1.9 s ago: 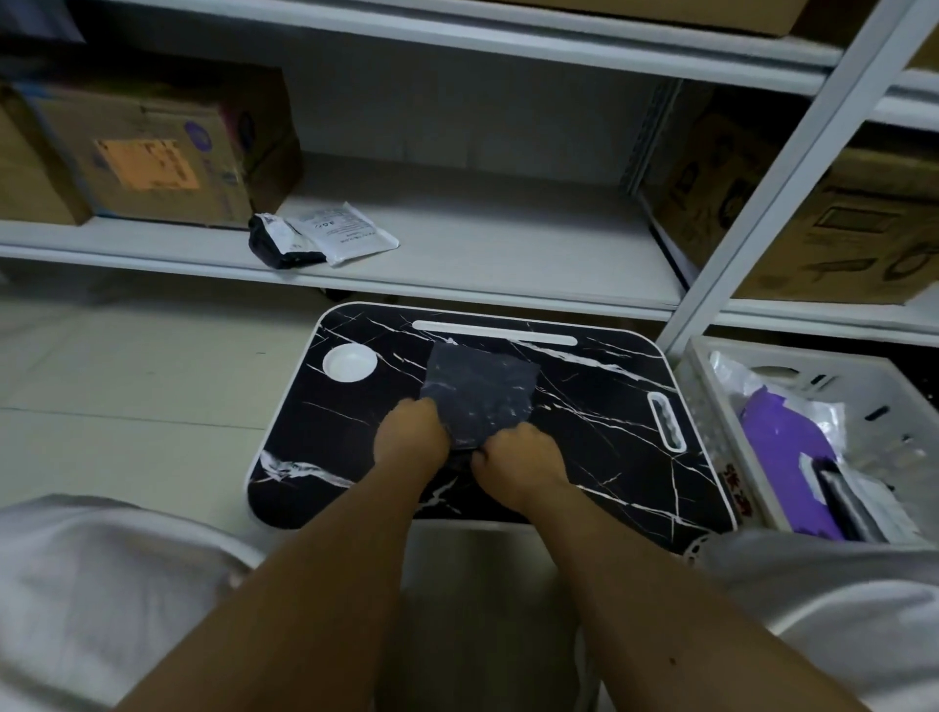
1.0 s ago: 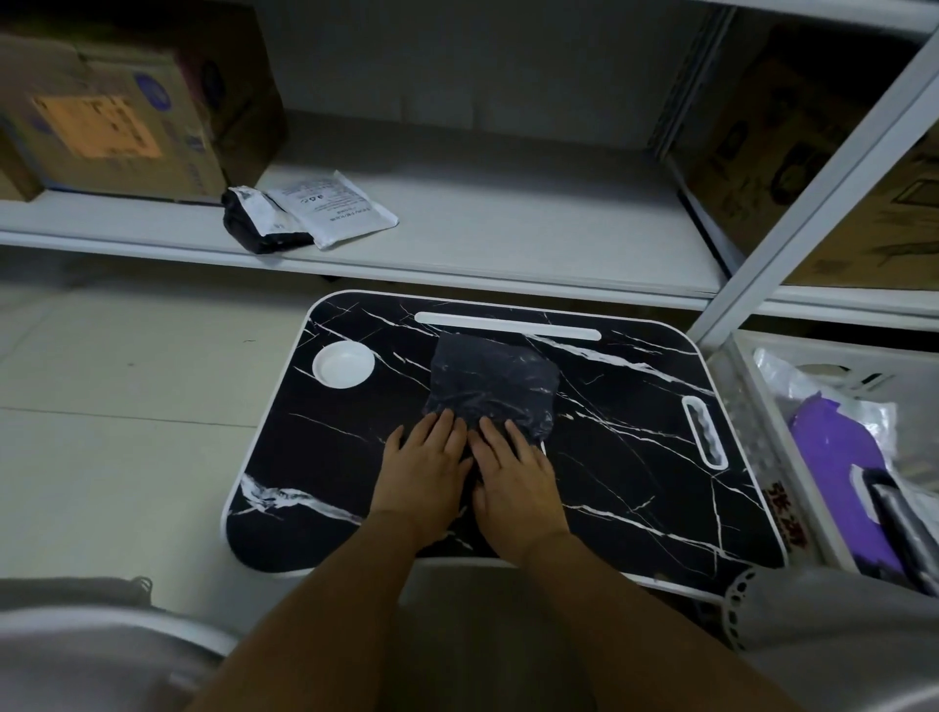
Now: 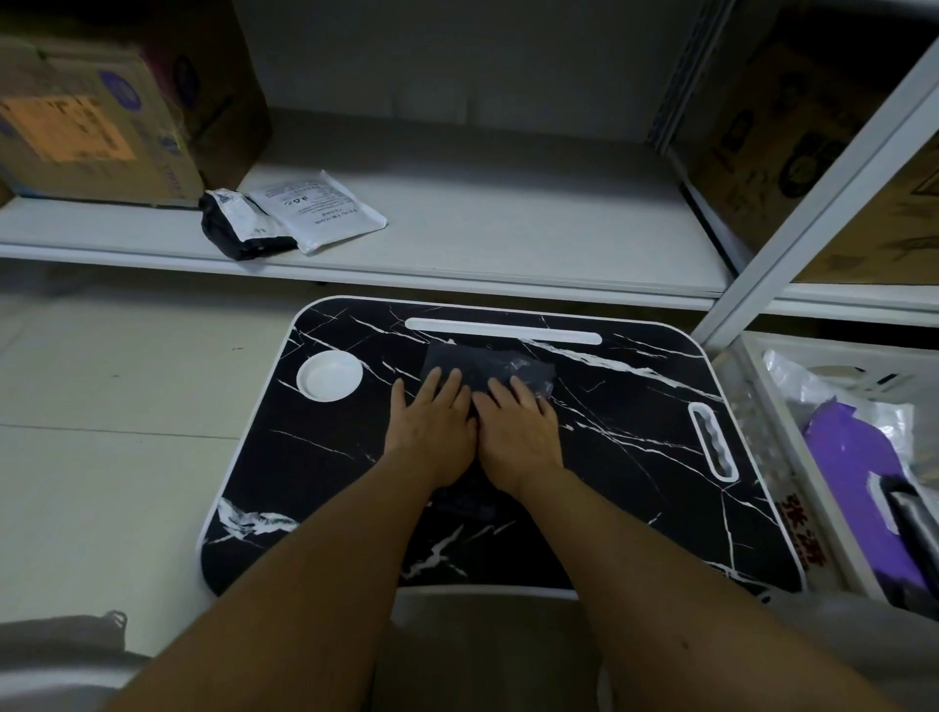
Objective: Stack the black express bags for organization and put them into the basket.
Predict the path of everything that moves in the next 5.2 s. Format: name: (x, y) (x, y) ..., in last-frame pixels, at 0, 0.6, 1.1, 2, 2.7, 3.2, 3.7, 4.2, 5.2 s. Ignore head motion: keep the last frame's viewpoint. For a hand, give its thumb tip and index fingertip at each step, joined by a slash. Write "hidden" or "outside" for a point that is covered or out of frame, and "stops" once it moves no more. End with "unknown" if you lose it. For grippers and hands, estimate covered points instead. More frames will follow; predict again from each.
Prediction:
plain dark gray express bag: (481, 385) (476, 419) (496, 433) (470, 412) (425, 443) (401, 425) stops
white printed express bag: (323, 211) (323, 211) (323, 211) (323, 211) (323, 211) (323, 211) (317, 208) (390, 218) (474, 438)
left hand: (476, 408)/(469, 377) (465, 416)/(447, 380) (490, 459)/(474, 408) (480, 456)/(471, 402) (387, 393)/(388, 353) (320, 293)/(313, 286) (294, 301)/(293, 288) (321, 294)/(328, 277) (399, 495)/(399, 488)
right hand: (476, 412)/(473, 391) (490, 409)/(496, 388) (540, 444)/(562, 451) (479, 452)/(485, 409) (454, 394)/(464, 390) (346, 304)/(350, 290) (325, 283)/(317, 250) (392, 300)/(386, 235) (475, 517)/(464, 502)

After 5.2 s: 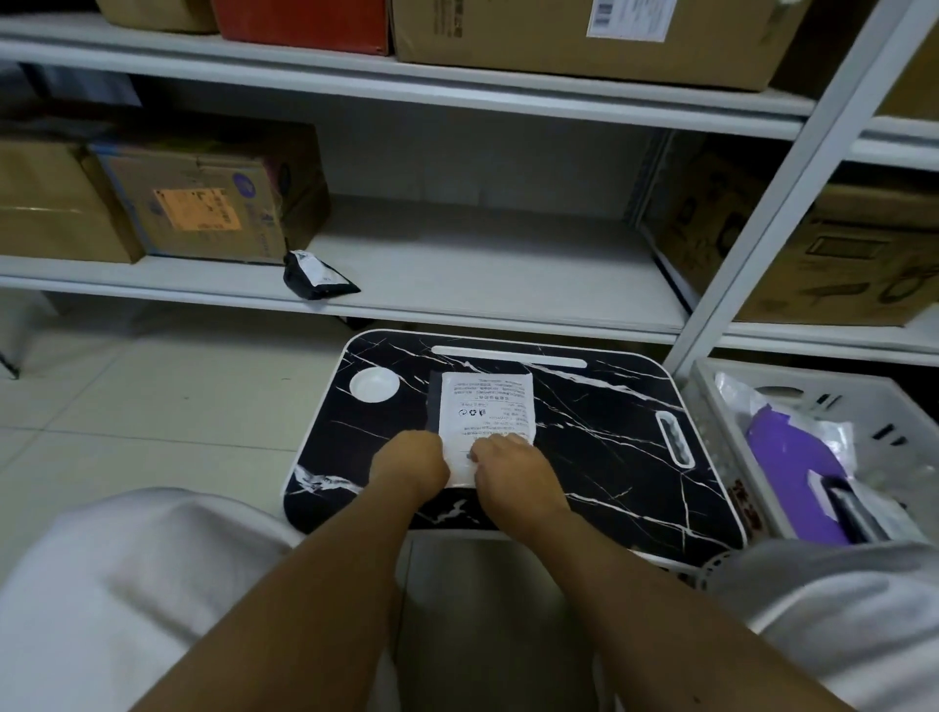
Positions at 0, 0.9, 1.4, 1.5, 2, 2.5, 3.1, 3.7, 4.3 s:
plain dark gray express bag: (434, 408) (434, 408) (434, 408) (434, 408) (434, 408) (434, 408) (484, 384) (423, 398) (423, 398)
white printed express bag: (486, 418) (486, 417) (482, 405) (482, 407) (481, 421) (484, 459) (484, 452) (476, 457) (480, 411)
left hand: (431, 456)/(430, 456) (488, 459)/(479, 423) (484, 435)/(478, 408) (483, 438)/(477, 405) (476, 415)/(466, 411) (476, 414)/(473, 393) (478, 425)/(482, 419) (487, 502)/(464, 428) (465, 451)/(467, 408)
right hand: (487, 462)/(479, 459) (480, 473)/(485, 427) (486, 427)/(482, 411) (483, 429)/(481, 405) (486, 411)/(485, 414) (480, 408)/(478, 395) (489, 436)/(481, 430) (477, 452)/(490, 419) (469, 421)/(475, 406)

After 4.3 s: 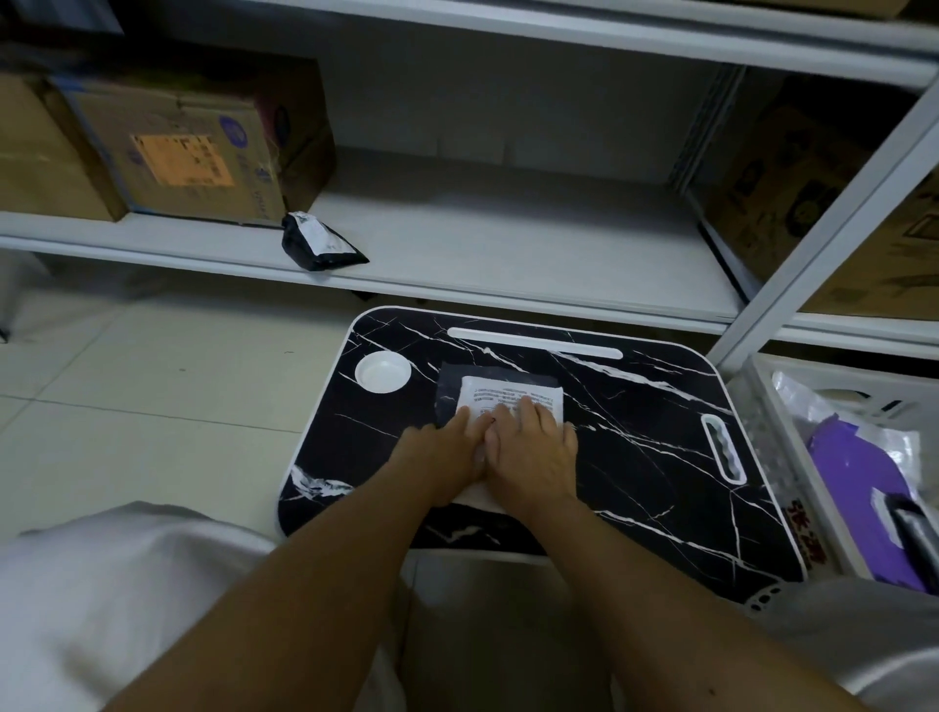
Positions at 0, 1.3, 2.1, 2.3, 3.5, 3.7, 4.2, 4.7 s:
white printed express bag: (502, 408) (544, 404) stops
black express bag with white label: (318, 244) (310, 241) (361, 257) (402, 271) (511, 410) (503, 402) (489, 414) (482, 411)
left hand: (486, 458)/(489, 408) (300, 301)/(300, 278) (352, 301)/(353, 288) (404, 298)/(412, 299) (522, 431)/(535, 373) (520, 455)/(522, 392) (500, 461)/(496, 413) (491, 452)/(473, 400)
right hand: (491, 425)/(498, 405) (324, 301)/(303, 273) (400, 296)/(380, 242) (439, 319)/(413, 254) (516, 459)/(538, 389) (494, 471)/(509, 402) (494, 477)/(497, 420) (484, 421)/(479, 400)

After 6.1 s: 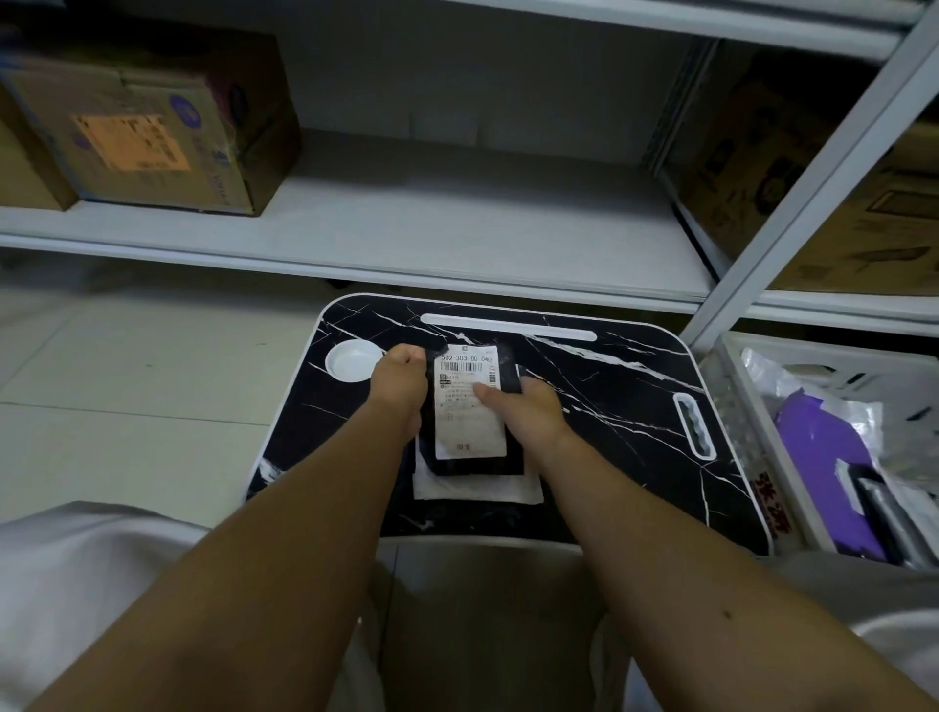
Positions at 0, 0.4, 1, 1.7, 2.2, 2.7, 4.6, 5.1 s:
plain dark gray express bag: (408, 385) (408, 385) (408, 385) (408, 385) (408, 385) (393, 387) outside (896, 559)
white printed express bag: (477, 484) (477, 484) (477, 484) (477, 484) (477, 484) (414, 389) outside outside
black express bag with white label: (472, 404) (508, 382) (485, 401) (475, 410) (472, 408) (466, 414) outside (857, 480)
left hand: (419, 353)/(435, 363) (476, 418)/(471, 425) (414, 434)/(425, 443) (476, 461)/(475, 405) (468, 443)/(456, 405) (463, 417)/(398, 412) unknown
right hand: (471, 387)/(483, 388) (550, 360)/(548, 371) (535, 372)/(526, 387) (478, 435)/(484, 400) (472, 421)/(465, 407) (473, 409)/(493, 426) outside (861, 483)/(879, 493)

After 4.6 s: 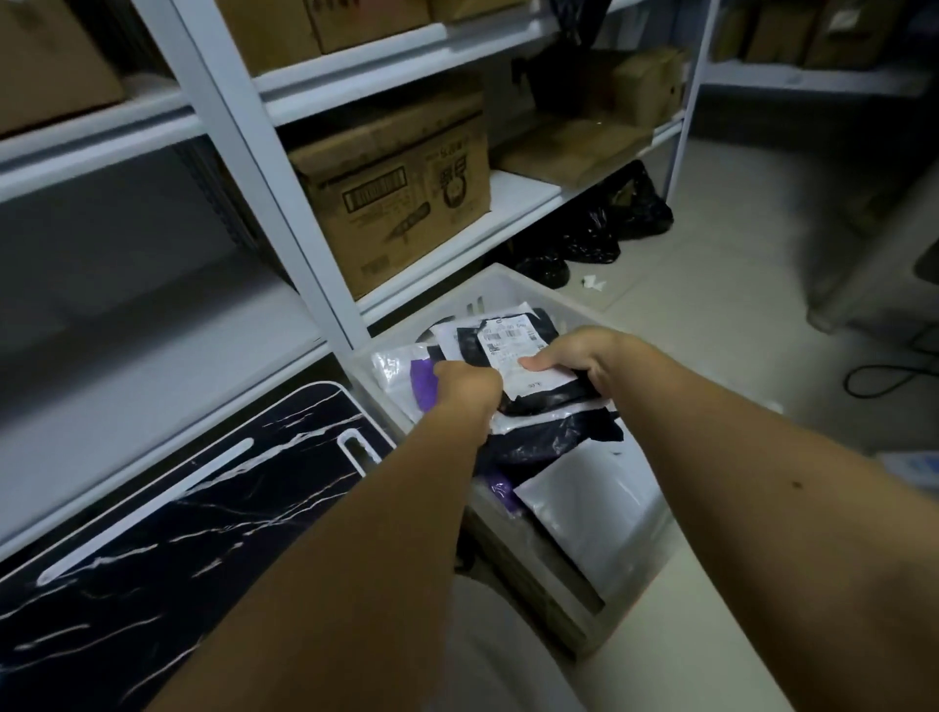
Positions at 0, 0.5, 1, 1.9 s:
plain dark gray express bag: (536, 426) (501, 458) (492, 364) (412, 402)
white printed express bag: (452, 341) (440, 374) (446, 382) (442, 388)
black express bag with white label: (514, 357) (484, 398) (482, 405) (477, 412)
right hand: (525, 372)/(540, 378) (482, 401)/(509, 390) (463, 456)/(464, 406) (469, 469)/(466, 411)

